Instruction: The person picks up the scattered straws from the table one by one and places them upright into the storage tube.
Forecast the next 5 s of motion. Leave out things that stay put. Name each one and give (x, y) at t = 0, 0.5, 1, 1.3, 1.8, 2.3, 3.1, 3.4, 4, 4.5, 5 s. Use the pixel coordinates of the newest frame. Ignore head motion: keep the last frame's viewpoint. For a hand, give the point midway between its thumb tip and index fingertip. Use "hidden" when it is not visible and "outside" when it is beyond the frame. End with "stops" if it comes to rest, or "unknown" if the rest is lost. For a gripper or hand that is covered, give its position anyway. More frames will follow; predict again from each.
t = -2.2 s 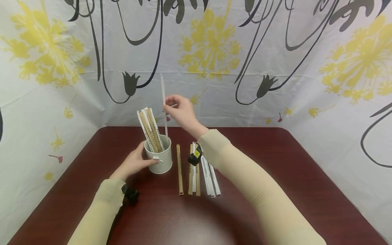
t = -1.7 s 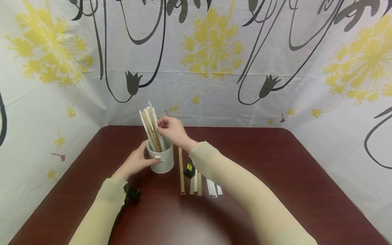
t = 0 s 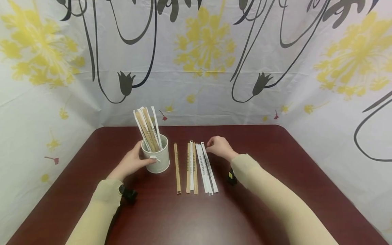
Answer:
white paper-wrapped straw: (209, 167) (210, 167) (216, 164) (216, 164) (216, 155) (220, 148) (202, 128) (189, 121) (160, 109) (148, 128) (146, 129)
right hand: (210, 148) (211, 159) (215, 157) (216, 155) (216, 151) (220, 138) (204, 119) (191, 111) (163, 102) (152, 130) (151, 137)

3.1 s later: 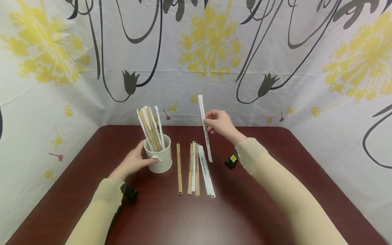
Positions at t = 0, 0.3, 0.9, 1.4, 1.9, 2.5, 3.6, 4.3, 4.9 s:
white paper-wrapped straw: (205, 129) (192, 122) (163, 109) (151, 128) (149, 129) (144, 131) stops
white paper-wrapped straw: (207, 171) (207, 171) (207, 171) (207, 171) (207, 171) (207, 171) (207, 172) (215, 171) (216, 172)
right hand: (208, 120) (195, 112) (167, 102) (155, 130) (154, 137) (159, 133) (210, 159) (218, 160) (217, 163)

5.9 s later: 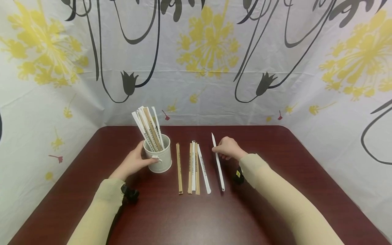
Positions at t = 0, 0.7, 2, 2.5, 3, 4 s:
white paper-wrapped straw: (218, 162) (218, 142) (161, 121) (152, 129) stops
right hand: (220, 153) (219, 136) (164, 120) (161, 137) (158, 138) (205, 153)

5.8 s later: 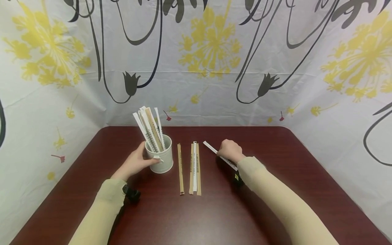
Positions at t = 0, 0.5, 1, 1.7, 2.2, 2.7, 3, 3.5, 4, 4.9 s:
white paper-wrapped straw: (222, 157) (224, 144) (218, 133) (183, 112) (164, 110) (157, 126) stops
right hand: (225, 155) (224, 141) (218, 127) (186, 107) (167, 105) (162, 128) (163, 134) (162, 135) (176, 134) (204, 159)

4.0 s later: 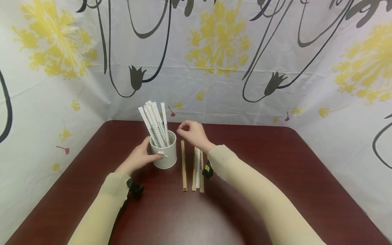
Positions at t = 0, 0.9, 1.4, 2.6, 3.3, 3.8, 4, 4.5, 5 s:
brown paper-wrapped straw: (202, 169) (206, 168) (207, 166) (220, 157) (218, 137) (195, 113) (184, 103) (169, 115) (166, 127)
right hand: (182, 131) (208, 157) (209, 158) (216, 150) (216, 129) (195, 108) (184, 99) (170, 113) (168, 132)

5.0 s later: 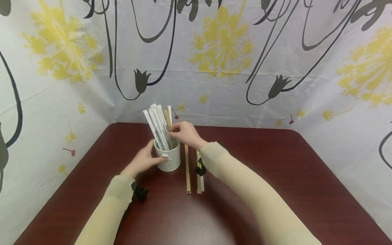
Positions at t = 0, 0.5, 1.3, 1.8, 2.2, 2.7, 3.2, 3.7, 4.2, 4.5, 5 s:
white paper-wrapped straw: (202, 181) (202, 181) (202, 181) (203, 167) (204, 166) (210, 165) (213, 152) (208, 128) (189, 108) (170, 114) (161, 128)
right hand: (172, 134) (171, 133) (205, 148) (206, 159) (205, 158) (207, 158) (210, 146) (201, 121) (184, 105) (171, 113) (167, 136)

